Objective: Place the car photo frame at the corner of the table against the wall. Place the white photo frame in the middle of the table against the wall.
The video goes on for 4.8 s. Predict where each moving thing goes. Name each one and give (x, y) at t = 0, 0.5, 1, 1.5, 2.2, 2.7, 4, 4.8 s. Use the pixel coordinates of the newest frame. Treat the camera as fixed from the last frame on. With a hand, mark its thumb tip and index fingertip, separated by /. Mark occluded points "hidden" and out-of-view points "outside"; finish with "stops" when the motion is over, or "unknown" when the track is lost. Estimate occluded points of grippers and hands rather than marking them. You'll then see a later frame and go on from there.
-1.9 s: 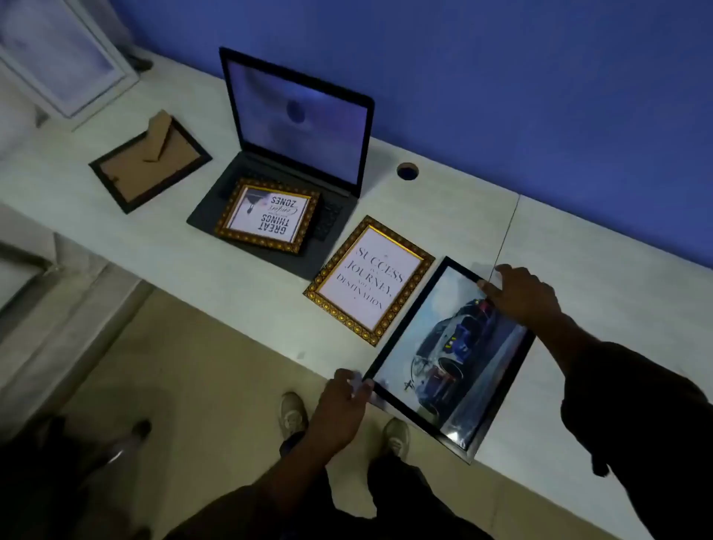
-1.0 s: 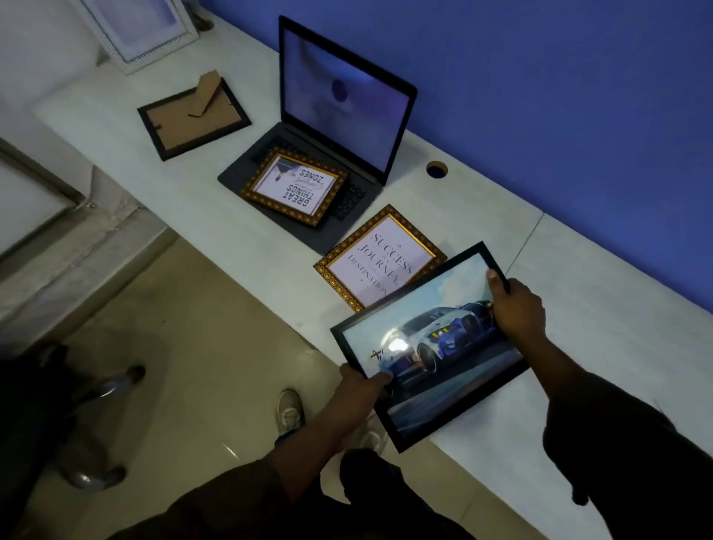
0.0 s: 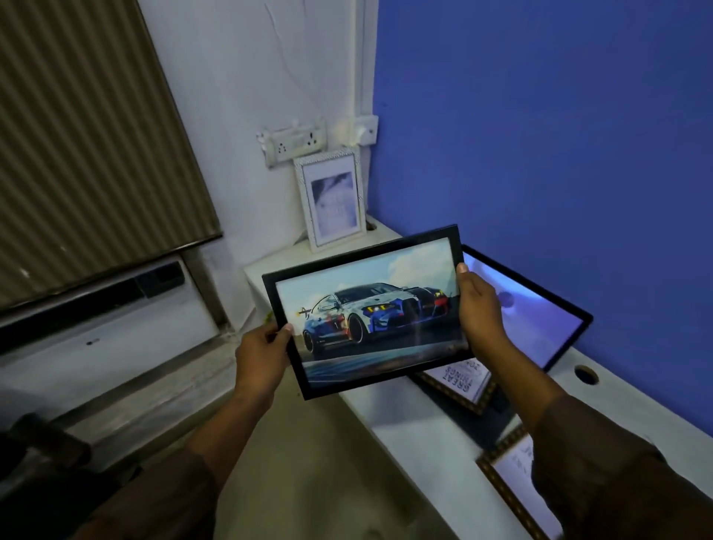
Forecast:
black-framed car photo: (371, 312) (357, 210) (390, 177) (414, 199) (437, 228) stops
left hand: (288, 325)/(296, 325) (290, 208)/(296, 209) (338, 167)/(343, 167) (378, 181)/(375, 189) (403, 206)/(404, 213) (412, 208)/(407, 206) (302, 195)/(294, 194) (306, 210)/(309, 208)
right hand: (461, 262)/(441, 284) (432, 182)/(432, 211) (455, 166)/(454, 189) (465, 210)/(464, 219) (469, 243)/(477, 247) (471, 234)/(481, 241) (361, 194)/(375, 189) (352, 183)/(355, 180)

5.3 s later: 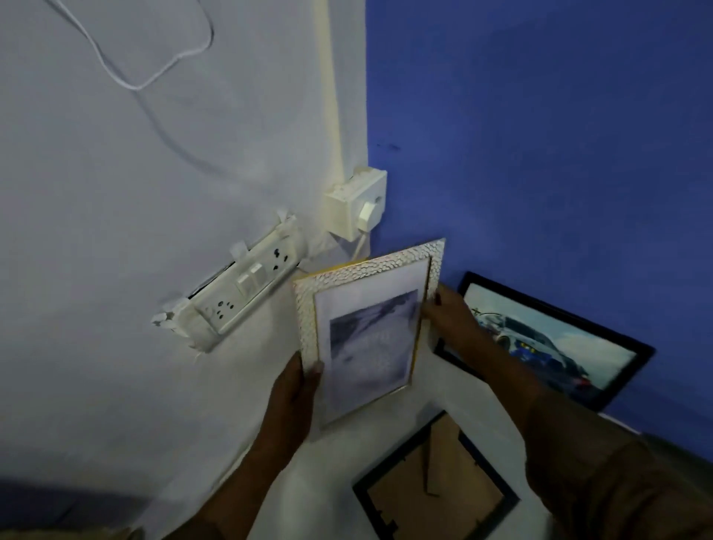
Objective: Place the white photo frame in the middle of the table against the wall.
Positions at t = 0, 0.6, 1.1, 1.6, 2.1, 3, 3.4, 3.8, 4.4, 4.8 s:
white patterned 'Small Steps' frame: (370, 337) (636, 539) outside hidden hidden hidden hidden outside outside outside
left hand: (316, 365)/(325, 347) (527, 463)/(539, 431) outside outside unknown
right hand: (421, 305)/(412, 287) outside unknown

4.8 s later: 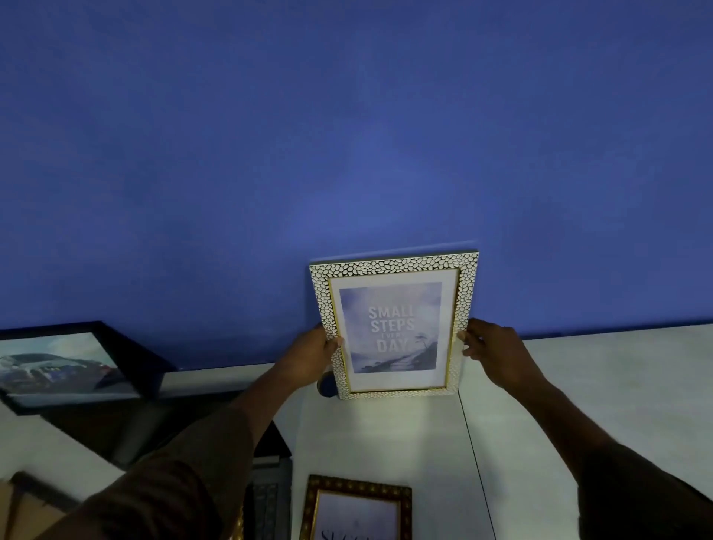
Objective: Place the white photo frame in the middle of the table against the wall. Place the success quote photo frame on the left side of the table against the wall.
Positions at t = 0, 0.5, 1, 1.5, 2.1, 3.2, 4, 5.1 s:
gold 'Success' quote frame: (358, 517) (358, 517) (358, 517) outside outside outside outside outside
left hand: (337, 338)/(337, 335) (343, 357)/(331, 344) (344, 481)/(323, 460) outside outside outside outside outside
right hand: (461, 334)/(460, 339) (450, 351)/(462, 333) (432, 475)/(450, 439) outside outside outside outside outside

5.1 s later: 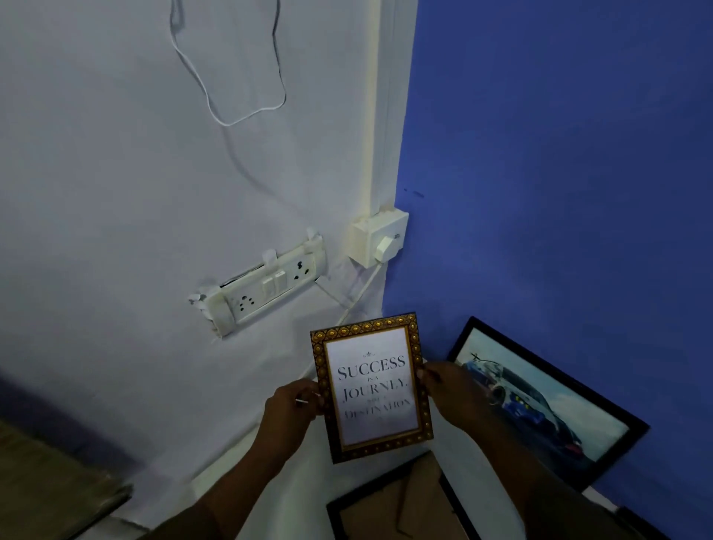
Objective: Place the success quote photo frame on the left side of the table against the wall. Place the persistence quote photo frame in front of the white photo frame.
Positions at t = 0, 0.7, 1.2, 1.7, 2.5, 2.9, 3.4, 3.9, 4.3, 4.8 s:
gold 'Success' quote frame: (372, 386) (328, 360) stops
brown 'Stay Focused' quote frame: (401, 509) (401, 509) (401, 509) (401, 509) (401, 539) outside outside (428, 532) outside outside
left hand: (316, 406)/(328, 403) (289, 381)/(292, 377) (287, 389)/(286, 388) (324, 482)/(324, 481) (369, 487)/(360, 461) (371, 496)/(356, 496) (365, 496)/(367, 489) (360, 513)/(376, 519) outside outside
right hand: (421, 371)/(423, 391) (374, 351)/(373, 365) (363, 357)/(374, 345) (403, 427)/(414, 414) outside outside outside outside outside outside

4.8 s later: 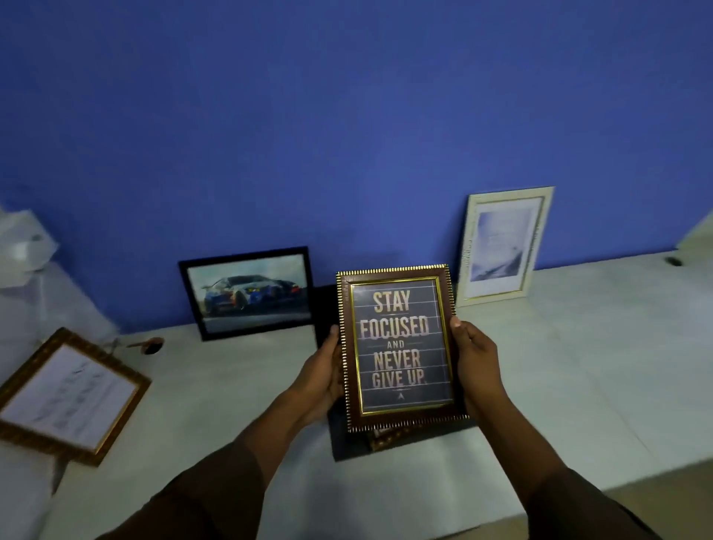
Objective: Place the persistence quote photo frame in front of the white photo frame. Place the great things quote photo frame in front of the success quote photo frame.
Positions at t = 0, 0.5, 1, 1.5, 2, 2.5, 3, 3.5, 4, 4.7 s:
brown 'Stay Focused' quote frame: (400, 347) (489, 359) (562, 363) (568, 327) (559, 314) (566, 311) (564, 307) (565, 310) (586, 305) (569, 309)
gold 'Great Things' quote frame: (392, 439) (392, 439) (392, 439) (392, 439) (392, 439) (392, 439) (392, 439) (392, 439) (392, 439) (417, 393)
left hand: (339, 331)/(365, 341) (456, 331)/(474, 350) (547, 336)/(559, 355) (548, 293)/(556, 312) (529, 284)/(548, 303) (527, 289)/(549, 301) (517, 294)/(538, 303) (506, 305)/(522, 317) (494, 320)/(483, 335) (390, 386)/(403, 390)
right hand: (458, 319)/(439, 334) (582, 345)/(553, 357) (675, 342)/(641, 353) (651, 309)/(628, 325) (612, 302)/(613, 319) (605, 314)/(602, 323) (594, 314)/(587, 320) (589, 320)/(582, 324) (582, 343)/(581, 352) (463, 387)/(466, 394)

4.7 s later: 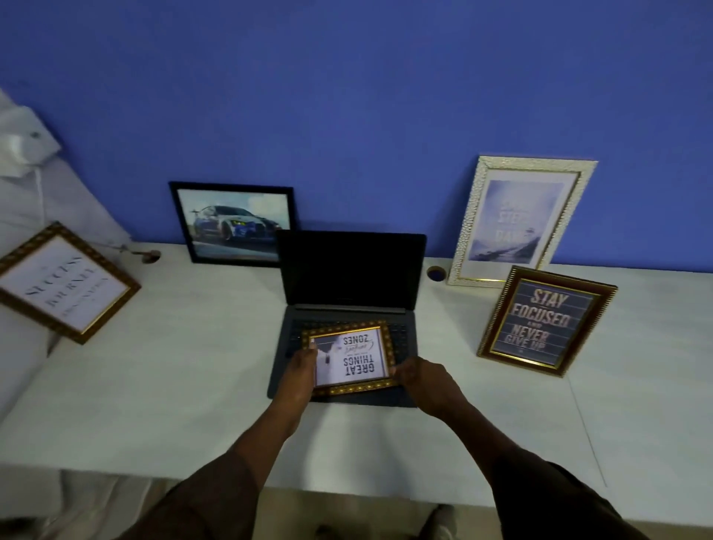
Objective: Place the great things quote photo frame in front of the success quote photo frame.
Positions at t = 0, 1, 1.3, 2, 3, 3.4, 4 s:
gold 'Great Things' quote frame: (350, 359) (342, 353) (325, 335) (232, 338) (149, 332) (171, 325) (185, 319)
left hand: (313, 344)/(331, 352) (312, 357)/(315, 365) (301, 333)/(287, 321) (141, 328)/(168, 332) (15, 337)/(88, 336) (77, 331)/(124, 325) (108, 314)/(144, 306)
right hand: (393, 365)/(400, 373) (381, 347)/(378, 348) (354, 310)/(352, 315) (224, 262)/(225, 270) (150, 274)/(137, 294) (190, 263)/(170, 286) (214, 253)/(194, 274)

